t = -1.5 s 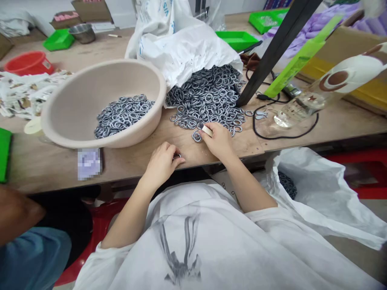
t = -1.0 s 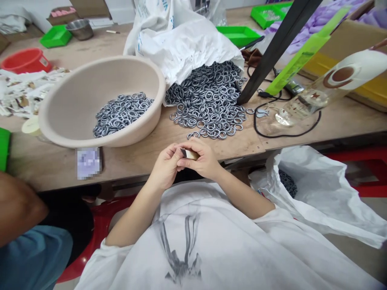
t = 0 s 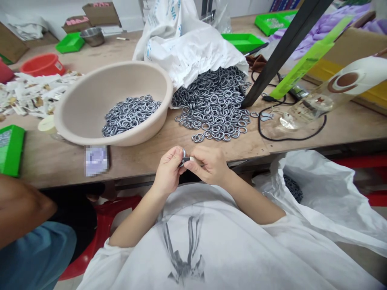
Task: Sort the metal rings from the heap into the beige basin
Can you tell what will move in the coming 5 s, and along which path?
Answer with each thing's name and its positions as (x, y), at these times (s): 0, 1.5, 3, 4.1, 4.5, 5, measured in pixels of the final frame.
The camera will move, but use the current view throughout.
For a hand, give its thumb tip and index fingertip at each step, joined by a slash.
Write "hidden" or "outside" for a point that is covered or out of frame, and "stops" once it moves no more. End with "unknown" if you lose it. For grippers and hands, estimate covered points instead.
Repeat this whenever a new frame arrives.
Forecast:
small white-handled trimming knife: (188, 160) (202, 139) (197, 151) (197, 149) (192, 153) (189, 157)
left hand: (186, 147)/(183, 159) (187, 148)/(189, 154) (186, 149)/(185, 159) (180, 149)/(179, 150) (183, 152)/(183, 155) (183, 149)/(183, 155)
right hand: (184, 164)/(196, 168) (187, 141)/(193, 142) (195, 149)/(194, 155) (184, 152)/(190, 153) (179, 157)/(185, 150) (185, 162)/(194, 167)

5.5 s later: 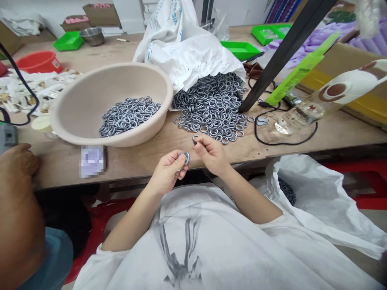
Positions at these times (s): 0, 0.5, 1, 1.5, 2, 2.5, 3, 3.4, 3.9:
small white-handled trimming knife: (196, 143) (197, 141) (201, 139) (204, 141) (203, 140) (205, 140) (206, 141) (208, 141) (205, 138)
bunch of grey metal rings: (185, 159) (188, 155) (182, 147) (180, 149) (180, 149) (179, 152) (173, 148) (172, 152) (158, 158)
left hand: (190, 156)/(186, 162) (191, 152)/(189, 156) (184, 144)/(182, 149) (184, 147)/(185, 144) (185, 143)/(183, 144) (182, 145)/(180, 145) (178, 139)/(177, 144) (176, 140)/(174, 149) (160, 146)/(162, 156)
right hand: (193, 145)/(193, 149) (189, 143)/(188, 150) (194, 140)/(197, 147) (194, 140)/(197, 146) (193, 140)/(196, 147) (196, 140)/(197, 146) (198, 139)/(200, 146) (200, 138)/(202, 148) (196, 136)/(201, 147)

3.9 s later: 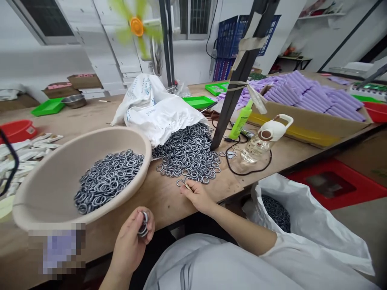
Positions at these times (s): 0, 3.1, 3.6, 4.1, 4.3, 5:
small white-handled trimming knife: (188, 186) (196, 200) (202, 187) (193, 197) (187, 205) (177, 216)
bunch of grey metal rings: hidden hidden hidden (182, 203) (176, 212) (166, 220)
left hand: (144, 211)/(147, 220) (143, 270)/(140, 281) (181, 187)/(180, 184) (181, 197)/(180, 202) (175, 208)/(176, 213) (166, 211)/(168, 227)
right hand: (179, 187)/(186, 195) (184, 190)/(193, 197) (198, 176)/(197, 187) (184, 200)/(185, 199) (177, 210)/(180, 210) (174, 222)/(174, 220)

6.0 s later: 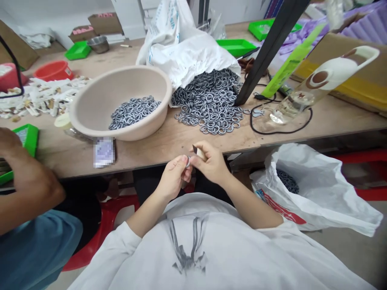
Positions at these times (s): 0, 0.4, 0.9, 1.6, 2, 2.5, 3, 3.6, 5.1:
small white-handled trimming knife: (198, 152) (177, 121) (182, 139) (178, 154) (180, 154) (189, 120) (189, 122) (189, 126) (180, 152)
bunch of grey metal rings: (187, 162) (177, 153) (172, 142) (174, 149) (176, 150) (177, 154) (169, 157) hidden (176, 156)
left hand: (190, 157)/(188, 170) (178, 148)/(182, 148) (172, 137)/(174, 146) (172, 140)/(174, 154) (176, 141)/(174, 155) (178, 148)/(180, 153) (176, 142)/(173, 148) (177, 143)/(177, 148) (177, 140)/(177, 155)
right hand: (192, 153)/(196, 155) (179, 121)/(178, 119) (171, 139)/(175, 142) (174, 156)/(186, 162) (174, 157)/(186, 163) (186, 124)/(191, 123) (189, 123)/(191, 123) (185, 128)/(185, 124) (179, 153)/(184, 163)

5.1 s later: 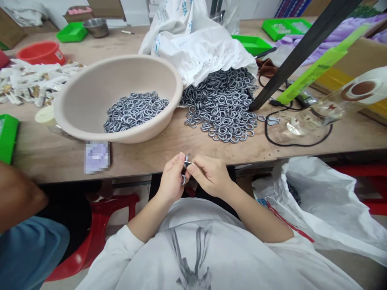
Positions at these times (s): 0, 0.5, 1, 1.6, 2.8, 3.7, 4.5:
small white-handled trimming knife: (189, 164) (198, 153) (186, 123) (199, 150) (192, 165) (195, 133) (196, 161)
bunch of grey metal rings: (185, 169) (183, 169) (176, 172) (186, 167) (184, 172) (173, 176) (186, 172)
left hand: (188, 151)/(185, 166) (189, 156)/(186, 170) (179, 157)/(179, 166) (188, 149)/(193, 163) (190, 160)/(186, 172) (176, 155)/(175, 170) (191, 160)/(192, 168)
right hand: (189, 166)/(192, 176) (190, 156)/(194, 158) (187, 123)/(188, 122) (188, 150)/(187, 154) (187, 165)/(197, 175) (190, 137)/(192, 138) (186, 166)/(183, 157)

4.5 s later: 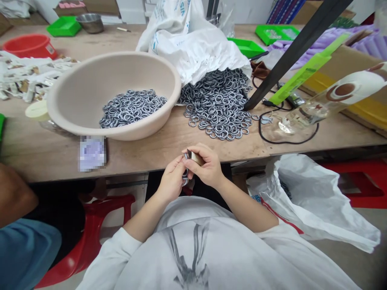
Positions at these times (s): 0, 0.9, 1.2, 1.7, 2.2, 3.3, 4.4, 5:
small white-handled trimming knife: (194, 156) (195, 155) (199, 162) (191, 125) (207, 142) (193, 161) (198, 151) (196, 153)
bunch of grey metal rings: (185, 168) (191, 179) (187, 175) hidden hidden hidden hidden hidden
bunch of grey metal rings: hidden hidden hidden hidden (196, 151) (189, 156) (187, 158) (185, 161)
left hand: (190, 155)/(191, 164) (192, 166)/(190, 180) (189, 163)/(192, 174) (150, 94)/(143, 84) (198, 148)/(193, 156) (191, 149)/(183, 168) (186, 147)/(193, 159) (188, 152)/(183, 171)
right hand: (185, 161)/(182, 154) (192, 160)/(200, 169) (187, 171)/(187, 165) (193, 127)/(193, 126) (197, 143)/(197, 148) (186, 165)/(199, 171) (186, 152)/(186, 155) (195, 154)/(193, 165)

